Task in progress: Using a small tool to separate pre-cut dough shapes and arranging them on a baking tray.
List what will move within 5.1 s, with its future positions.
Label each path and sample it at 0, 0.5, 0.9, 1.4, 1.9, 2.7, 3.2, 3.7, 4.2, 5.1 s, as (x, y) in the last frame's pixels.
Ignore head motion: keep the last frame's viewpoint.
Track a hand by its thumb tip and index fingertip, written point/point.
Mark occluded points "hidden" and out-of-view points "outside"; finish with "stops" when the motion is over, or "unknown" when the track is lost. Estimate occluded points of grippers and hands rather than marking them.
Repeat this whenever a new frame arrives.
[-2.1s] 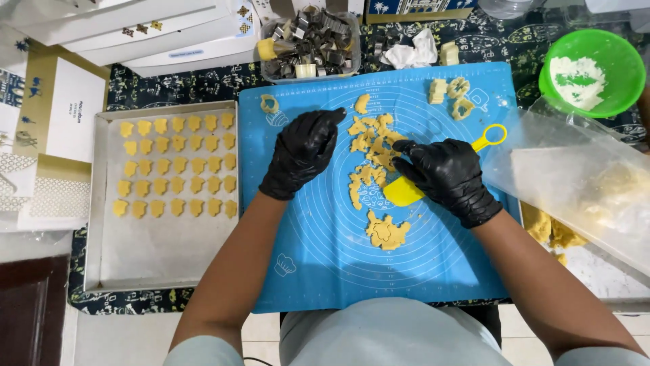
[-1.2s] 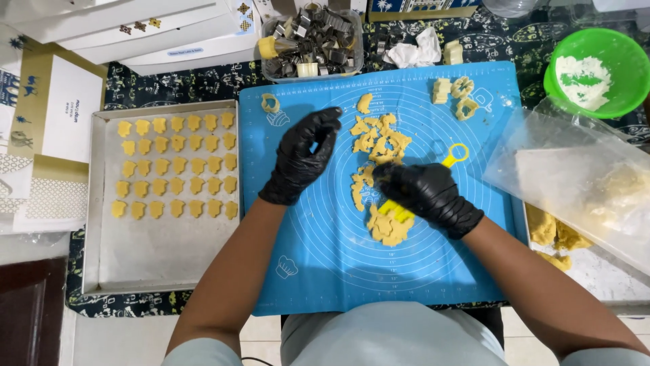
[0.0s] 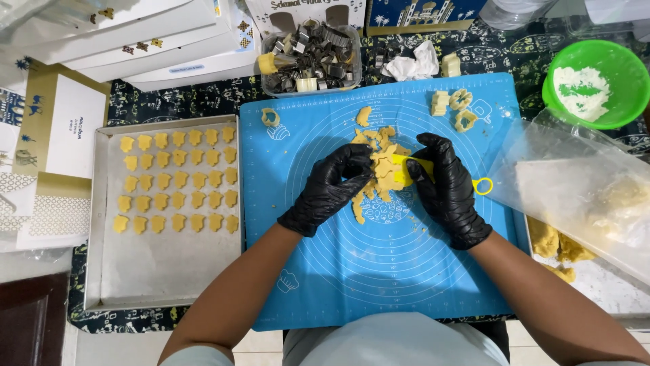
yellow spatula: (432, 175) (437, 176) (439, 176) (443, 175) (450, 164) (446, 165) (458, 160) (456, 157) (447, 166) (439, 152)
cut dough shape: (384, 168) (381, 169) (381, 168) (374, 164) (214, 197) (231, 249) stops
bunch of dough scraps: (376, 150) (376, 150) (376, 150) (376, 150) (376, 150) (376, 150) (376, 150) (376, 150) (385, 170) (380, 167)
left hand: (375, 172)/(374, 151) (371, 174)/(368, 149) (372, 178)/(368, 152) (371, 177)/(364, 147) (225, 206)/(210, 181) (227, 248)/(223, 242) (222, 235)/(212, 222) (375, 156)/(349, 116) (392, 167)/(391, 127) (366, 232)/(361, 135)
right hand: (412, 160)/(422, 138) (405, 163)/(415, 145) (406, 164)/(415, 147) (409, 162)/(414, 144) (429, 148)/(435, 135) (429, 148)/(435, 132) (449, 141)/(454, 126) (452, 145)/(459, 126) (447, 145)/(449, 122) (434, 138)/(436, 116)

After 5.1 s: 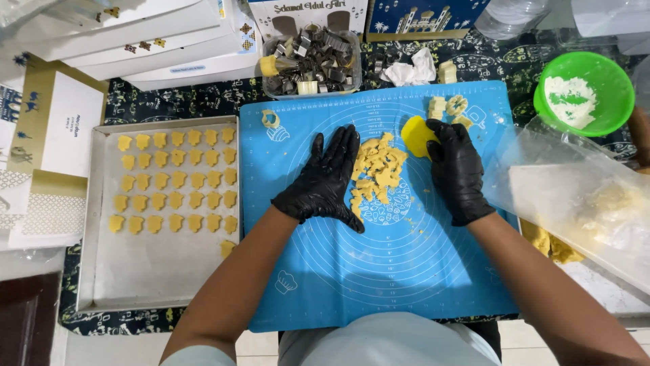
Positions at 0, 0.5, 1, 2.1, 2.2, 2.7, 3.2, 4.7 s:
yellow spatula: (435, 156) (404, 174) (445, 179) stops
bunch of dough scraps: (377, 170) (372, 179) (376, 190) (389, 191) (389, 190) (377, 186) (372, 188) (349, 183)
small lump of dough: (560, 277) (560, 277) (560, 277) (559, 266) (532, 228) (413, 184) (412, 183) hidden
left hand: (364, 234)/(359, 137) (365, 236)/(355, 136) (372, 234)/(375, 143) (395, 193)/(403, 186) (392, 192)/(404, 183) (379, 190)/(379, 158) (347, 181)/(355, 161) (331, 168)/(332, 148)
right hand: (430, 142)/(432, 120) (386, 155)/(387, 153) (450, 179)/(454, 143) (551, 281)/(559, 272) (524, 249)/(526, 228) (424, 172)/(417, 159) (434, 163)/(436, 161) (328, 193)/(352, 179)

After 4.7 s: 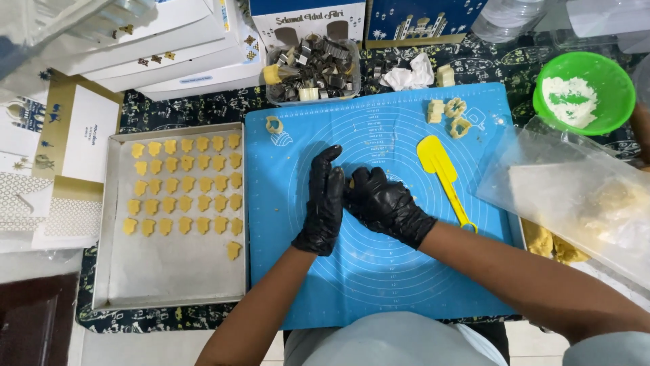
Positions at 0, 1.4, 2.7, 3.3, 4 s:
bunch of dough scraps: (353, 184) (322, 167) (408, 183) (409, 185) (409, 189)
left hand: (335, 169)/(336, 149) (284, 161)/(280, 168) (361, 190)/(361, 190) (377, 189)/(373, 190) (407, 178)/(404, 172)
right hand: (333, 193)/(355, 179) (316, 166)/(330, 153) (391, 200)/(405, 176) (407, 170)/(411, 154) (401, 144)/(389, 156)

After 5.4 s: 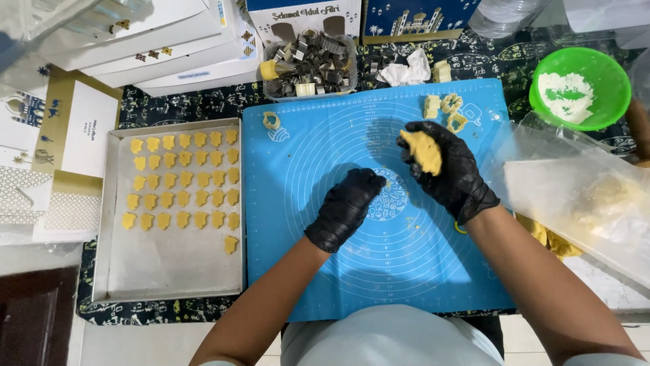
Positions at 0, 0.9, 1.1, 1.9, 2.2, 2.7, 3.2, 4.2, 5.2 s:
bunch of dough scraps: (424, 151) (362, 181) (346, 197) (323, 203) (306, 197) (282, 193) (287, 193) (289, 191) (302, 202)
cream cookie cutter: (456, 122) (456, 122) (456, 122) (456, 122) (456, 122) (456, 122) (456, 122) (456, 122) (548, 87)
left hand: (379, 189)/(381, 187) (340, 150)/(361, 149) (334, 165)/(357, 173) (312, 175)/(334, 181) (292, 168)/(316, 171) (266, 168)/(294, 164) (273, 166)/(301, 162) (272, 170)/(302, 165) (289, 174)/(313, 178)
right hand: (416, 127)/(406, 125) (371, 169)/(369, 142) (480, 113)/(472, 111) (559, 82)/(564, 77) (478, 116)/(462, 112) (337, 195)/(328, 170) (336, 171)/(347, 127) (324, 238)/(310, 198) (541, 103)/(545, 88)

